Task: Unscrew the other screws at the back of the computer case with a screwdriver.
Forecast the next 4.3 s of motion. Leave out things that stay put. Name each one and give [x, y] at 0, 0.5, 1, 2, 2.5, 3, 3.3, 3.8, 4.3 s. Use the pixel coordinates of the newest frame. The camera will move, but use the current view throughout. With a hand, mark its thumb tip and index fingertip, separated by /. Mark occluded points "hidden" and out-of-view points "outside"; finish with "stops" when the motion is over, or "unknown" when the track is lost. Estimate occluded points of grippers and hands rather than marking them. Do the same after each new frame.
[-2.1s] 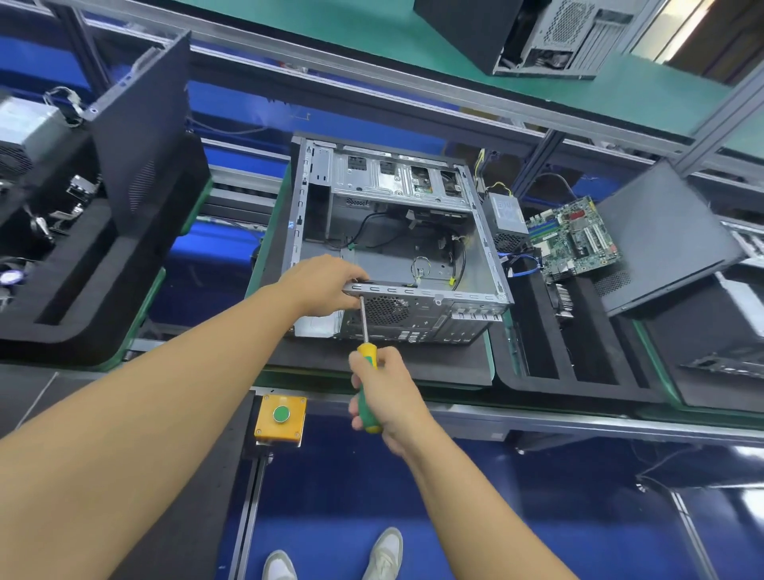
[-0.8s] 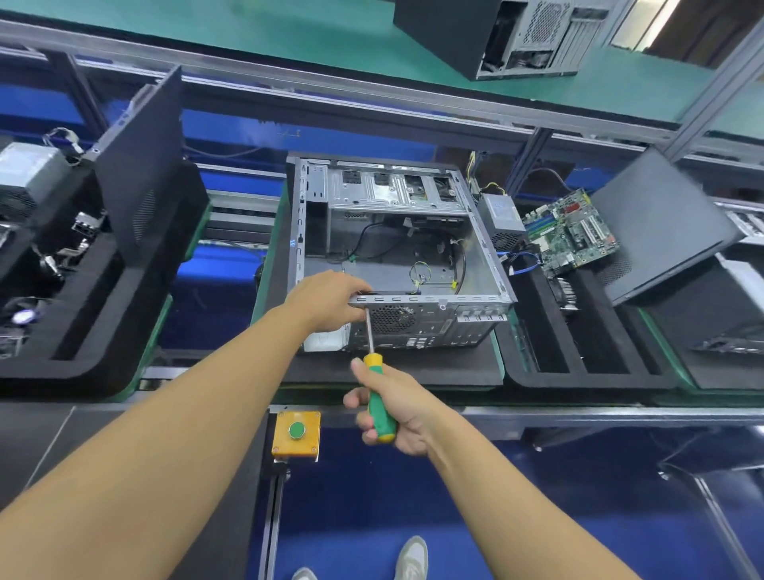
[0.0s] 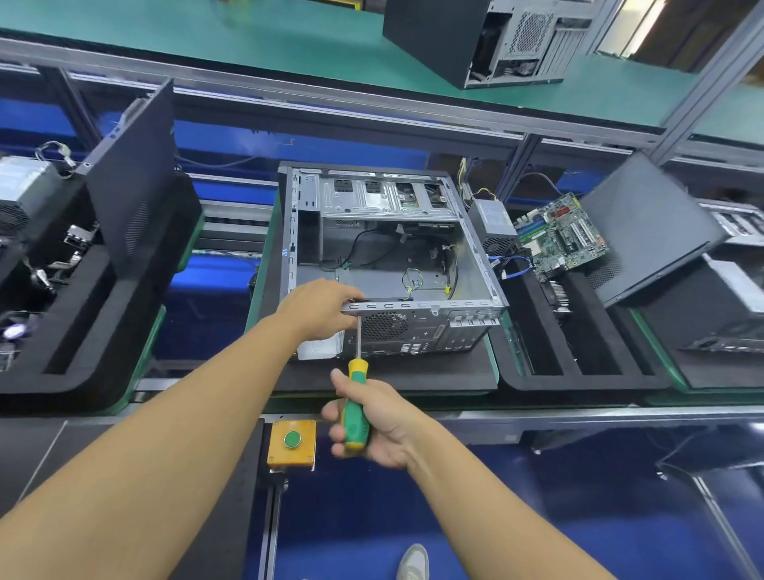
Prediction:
green and yellow screwdriver: [357, 383] [369, 381] [376, 381] [369, 383] [367, 389] [372, 386] [378, 387] [369, 388] [380, 393]
right hand: [328, 374]/[335, 395] [344, 398]/[353, 396] [381, 389]/[350, 398] [341, 412]/[360, 398] [364, 405]/[349, 400] [369, 383]/[350, 397] [358, 404]/[365, 386] [354, 403]/[360, 394] [361, 395]/[367, 401]

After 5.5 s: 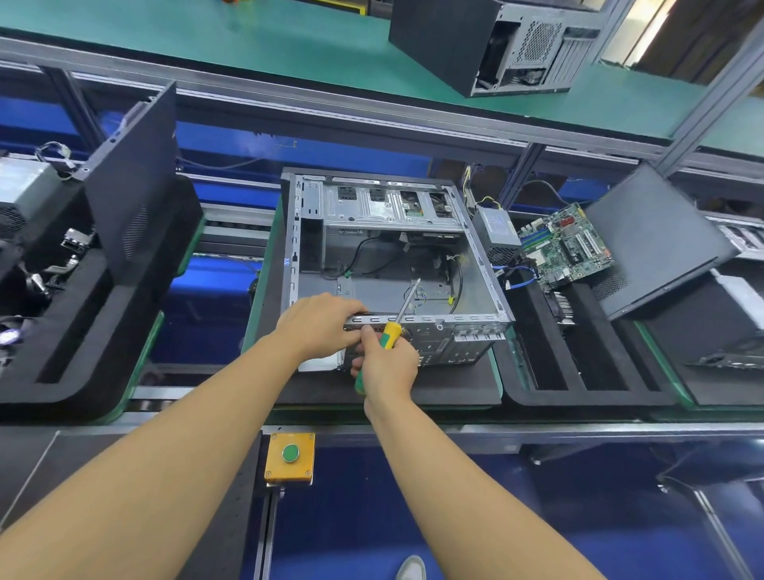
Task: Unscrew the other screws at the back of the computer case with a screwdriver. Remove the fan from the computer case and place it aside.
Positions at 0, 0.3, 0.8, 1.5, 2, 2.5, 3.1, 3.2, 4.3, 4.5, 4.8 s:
green and yellow screwdriver: [389, 337] [394, 338] [530, 311] [556, 321] [463, 260] [404, 279] [567, 177] [597, 172] [515, 279] [502, 288] [500, 296]
black cooling fan: hidden hidden hidden [384, 326] [398, 310] [394, 307] [532, 185] [553, 188] [517, 287] [507, 298] [503, 309]
left hand: [366, 325]/[369, 312] [367, 326]/[368, 311] [379, 313]/[359, 317] [383, 317]/[360, 328] [378, 320]/[382, 320] [382, 312]/[391, 305] [510, 209]/[513, 192] [533, 232]/[525, 230] [503, 247]/[508, 251] stops
right hand: [368, 328]/[366, 338] [372, 335]/[368, 342] [510, 313]/[508, 323] [549, 326]/[545, 331] [449, 269]/[452, 275] [395, 298]/[396, 287] [541, 190]/[548, 181] [570, 186]/[578, 175] [522, 288]/[515, 277] [518, 296]/[507, 290] [514, 306]/[505, 298]

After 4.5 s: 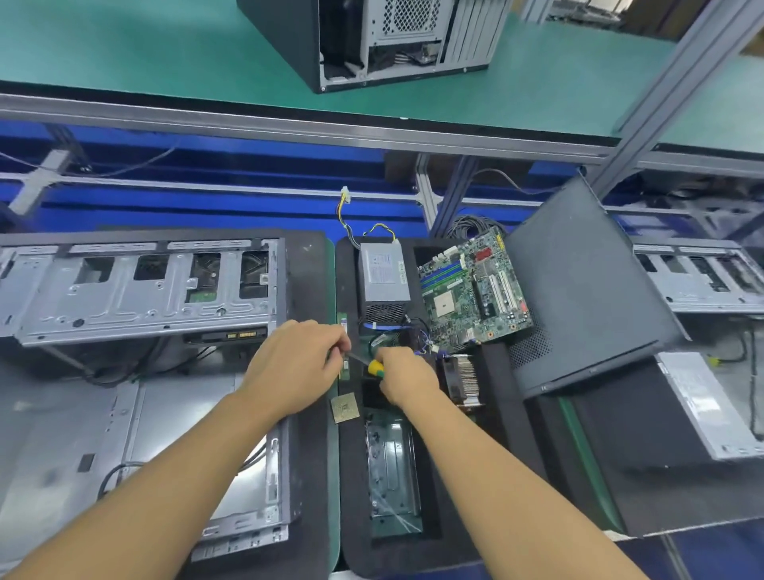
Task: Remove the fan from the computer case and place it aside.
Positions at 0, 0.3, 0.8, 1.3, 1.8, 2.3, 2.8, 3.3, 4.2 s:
green and yellow screwdriver: [376, 367] [378, 375] [401, 332] [155, 348] [114, 304] [183, 232] [187, 221] [189, 221] [157, 221]
left hand: [333, 343]/[345, 349] [333, 344]/[344, 352] [283, 315]/[294, 306] [120, 309]/[159, 320] [129, 303]/[152, 301] [188, 305]/[194, 276] [175, 290]/[182, 270] [165, 283]/[183, 277] [179, 279]/[190, 274]
right hand: [395, 381]/[384, 368] [395, 389]/[386, 376] [398, 341]/[380, 333] [175, 356]/[183, 339] [138, 278]/[163, 241] [180, 192]/[195, 171] [181, 192]/[199, 172] [186, 189]/[206, 173] [144, 197]/[153, 172]

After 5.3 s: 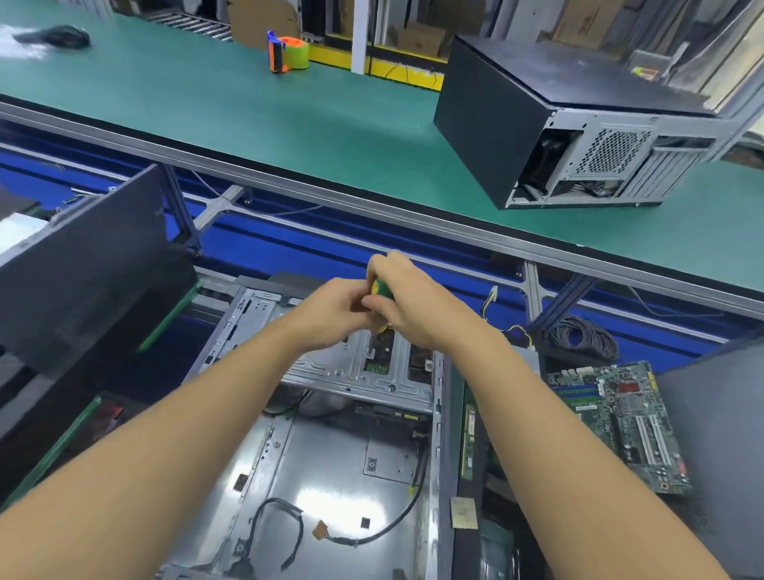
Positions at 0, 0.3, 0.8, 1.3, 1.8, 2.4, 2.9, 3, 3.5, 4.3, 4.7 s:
green and yellow screwdriver: [380, 299] [379, 293] [381, 289] [377, 308] [380, 300] [380, 298] [377, 309] [382, 313] [379, 308] [387, 311] [512, 317]
left hand: [380, 323]/[380, 319] [387, 323]/[382, 312] [391, 326]/[368, 312] [393, 324]/[381, 306] [383, 323]/[385, 316] [393, 322]/[381, 313] [387, 328]/[381, 316] [395, 330]/[387, 317] [398, 339]/[386, 313] [375, 347]/[366, 348] [490, 484]/[494, 479]
right hand: [364, 295]/[373, 291] [349, 288]/[384, 268] [357, 287]/[377, 275] [356, 268]/[393, 267] [357, 275]/[383, 273] [355, 267]/[391, 255] [353, 269]/[388, 258] [369, 262]/[397, 259] [361, 271]/[386, 263] [396, 294]/[382, 272] [537, 303]/[535, 290]

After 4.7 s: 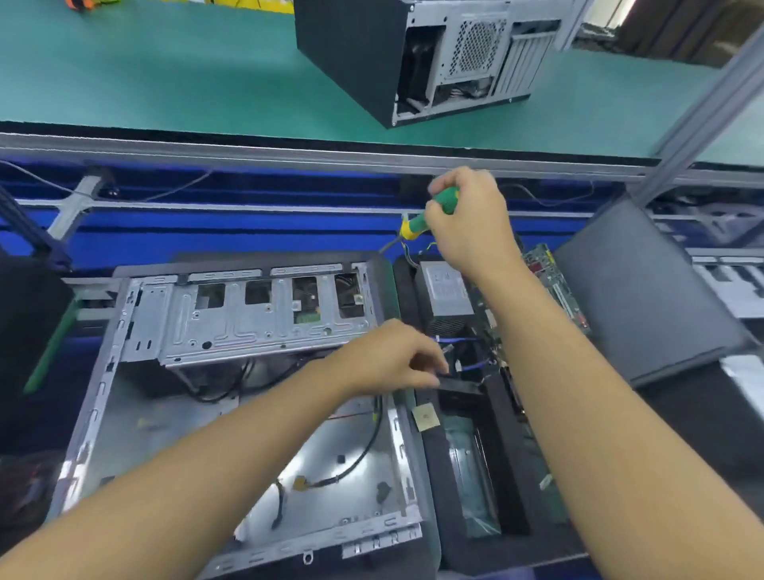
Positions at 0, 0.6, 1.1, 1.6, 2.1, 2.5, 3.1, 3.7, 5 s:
green and yellow screwdriver: [418, 225] [543, 350] [475, 259] [365, 253] [380, 268] [373, 272] stops
left hand: [436, 380]/[438, 375] [485, 439]/[480, 435] [412, 306]/[423, 304] [325, 304]/[337, 289] [360, 319]/[369, 314] [363, 317]/[368, 315] [362, 311]/[364, 315] [360, 302]/[373, 289] [384, 289]/[377, 277]
right hand: [437, 203]/[432, 192] [548, 326]/[552, 320] [483, 217]/[498, 212] [366, 213]/[368, 204] [379, 225]/[380, 216] [365, 233]/[367, 222] [364, 232]/[370, 221] [350, 250]/[388, 241] [355, 238]/[381, 233]

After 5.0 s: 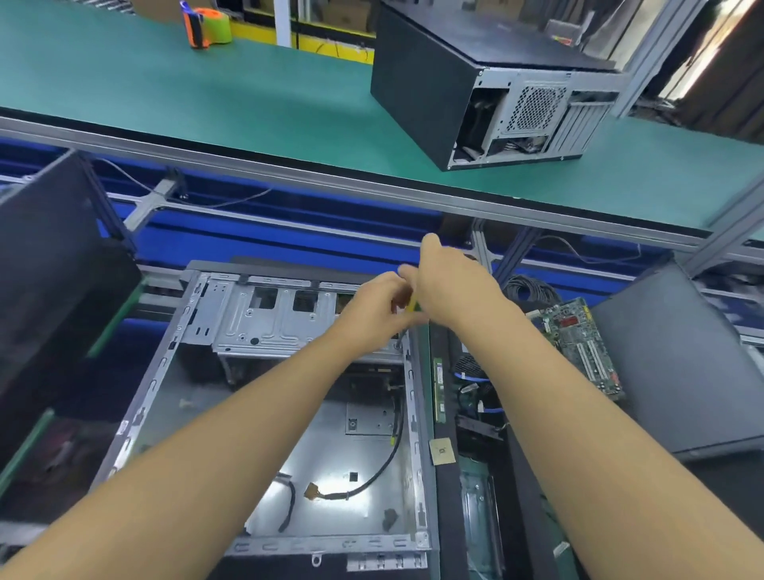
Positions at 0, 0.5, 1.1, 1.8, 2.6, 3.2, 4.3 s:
green and yellow screwdriver: [413, 301] [407, 297] [407, 307] [404, 285] [416, 295] [415, 303] [415, 297]
left hand: [423, 315]/[418, 303] [423, 320]/[414, 306] [422, 321]/[419, 308] [405, 316]/[409, 317] [429, 321]/[425, 303] [415, 324]/[424, 313] [386, 350]/[390, 334]
right hand: [405, 265]/[428, 263] [396, 256]/[427, 261] [404, 272]/[413, 266] [399, 287]/[403, 271] [422, 280]/[418, 269] [415, 279]/[412, 267] [410, 288]/[406, 265]

